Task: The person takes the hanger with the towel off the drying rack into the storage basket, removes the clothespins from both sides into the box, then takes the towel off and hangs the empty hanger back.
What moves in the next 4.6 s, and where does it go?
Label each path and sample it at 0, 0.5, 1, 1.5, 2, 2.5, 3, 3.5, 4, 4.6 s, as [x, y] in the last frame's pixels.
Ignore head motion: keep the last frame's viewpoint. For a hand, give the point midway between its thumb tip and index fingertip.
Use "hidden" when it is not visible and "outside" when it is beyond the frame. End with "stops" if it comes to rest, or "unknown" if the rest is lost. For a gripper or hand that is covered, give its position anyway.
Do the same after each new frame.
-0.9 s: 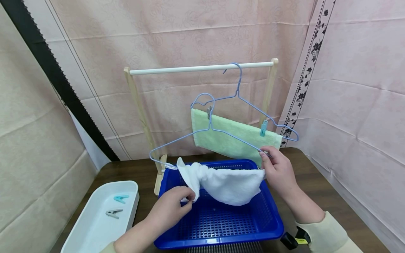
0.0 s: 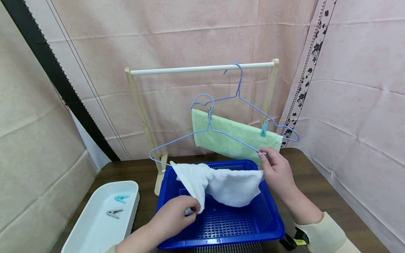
left hand: [196, 214] [195, 213] [188, 206] [179, 188] [173, 172] [174, 174] [176, 181] [179, 188] [185, 195] [187, 201]

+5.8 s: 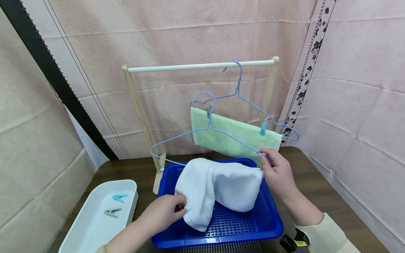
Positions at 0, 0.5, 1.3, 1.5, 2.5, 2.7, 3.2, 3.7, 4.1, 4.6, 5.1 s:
left hand: [182, 211] [184, 209] [179, 194] [178, 187] [180, 184] [180, 187] [180, 196] [181, 200] [181, 204] [181, 202] [184, 190]

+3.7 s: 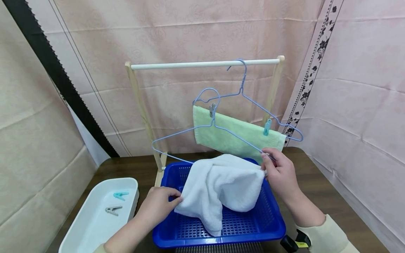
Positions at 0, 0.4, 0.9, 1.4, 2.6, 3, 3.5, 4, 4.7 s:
blue wire hanger: [213, 125] [214, 124] [213, 125] [210, 128] [208, 132] [210, 130] [212, 128] [212, 127] [210, 129]
left hand: [182, 200] [182, 203] [182, 201] [185, 189] [189, 186] [188, 192] [187, 197] [186, 198] [191, 184]

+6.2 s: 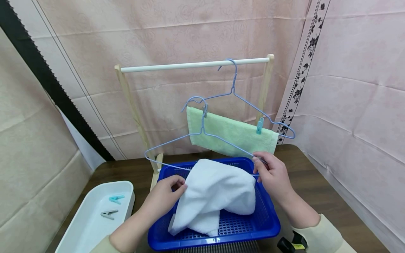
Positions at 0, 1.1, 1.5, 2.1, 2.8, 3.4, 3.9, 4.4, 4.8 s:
white towel: [214, 193] [213, 213] stops
blue wire hanger: [202, 133] [210, 129] [209, 130] [209, 127] [204, 108] [194, 88] [189, 84] [186, 88] [183, 94]
left hand: [185, 186] [181, 193] [180, 194] [162, 169] [138, 142] [140, 127] stops
right hand: [251, 158] [257, 157] [256, 157] [255, 153] [253, 134] [241, 111] [232, 107] [228, 110] [226, 114]

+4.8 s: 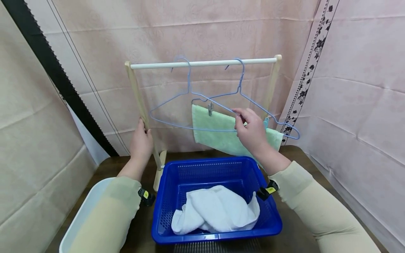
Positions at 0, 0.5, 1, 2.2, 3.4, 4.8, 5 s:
blue hanger with green towel clipped on: [230, 130] [230, 130] [230, 130] [230, 130] [230, 130] [240, 130] [240, 130]
right hand: [232, 113] [230, 118] [230, 121] [248, 125] [284, 119] [274, 122] [275, 122]

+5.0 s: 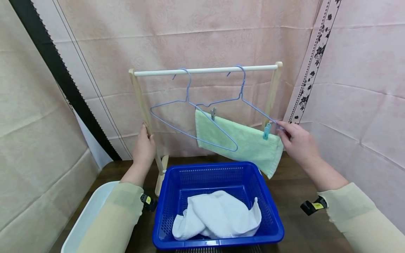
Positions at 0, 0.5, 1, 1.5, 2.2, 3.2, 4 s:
blue hanger with green towel clipped on: [240, 136] [242, 136] [242, 137] [242, 136] [247, 136] [271, 151] [303, 164]
right hand: [276, 127] [278, 126] [279, 125] [280, 123] [289, 123] [322, 143] [362, 162]

